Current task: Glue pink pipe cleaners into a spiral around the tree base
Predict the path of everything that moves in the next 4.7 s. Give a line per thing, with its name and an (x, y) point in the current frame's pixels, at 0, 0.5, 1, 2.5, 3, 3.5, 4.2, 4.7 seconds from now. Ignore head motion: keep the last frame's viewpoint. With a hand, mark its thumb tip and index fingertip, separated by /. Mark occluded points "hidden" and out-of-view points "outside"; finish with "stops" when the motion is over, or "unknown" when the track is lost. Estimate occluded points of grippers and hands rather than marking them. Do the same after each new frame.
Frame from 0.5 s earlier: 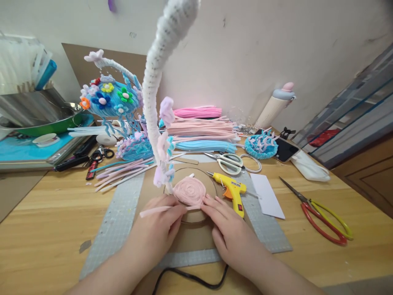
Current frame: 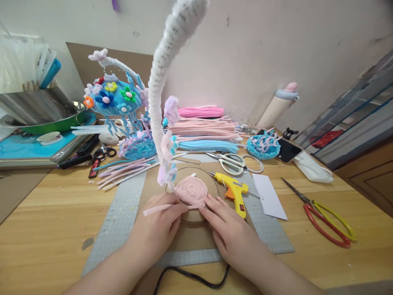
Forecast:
pink pipe cleaner strand: (160, 208) (167, 216) (162, 202) (156, 190) (155, 190) (155, 186) hidden hidden
left hand: (180, 210)/(191, 211) (183, 210)/(190, 209) (175, 203)/(185, 206) (174, 196)/(172, 198) (174, 195)/(171, 195) (173, 196)/(168, 192) (171, 196)/(169, 200) (171, 196)/(171, 199)
right hand: (220, 223)/(199, 209) (218, 225)/(197, 209) (212, 227)/(196, 209) (213, 229)/(195, 210) (212, 230)/(194, 210) (212, 231)/(194, 210) (213, 233)/(194, 210) (213, 234)/(194, 211)

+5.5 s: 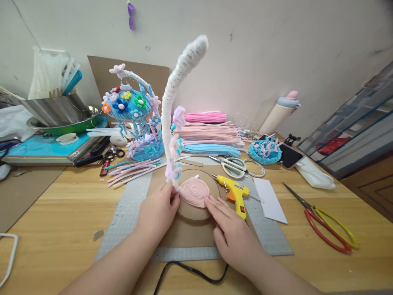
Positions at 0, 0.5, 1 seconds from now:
right hand: (219, 227)/(203, 201) (218, 217)/(205, 200) (217, 216)/(212, 211)

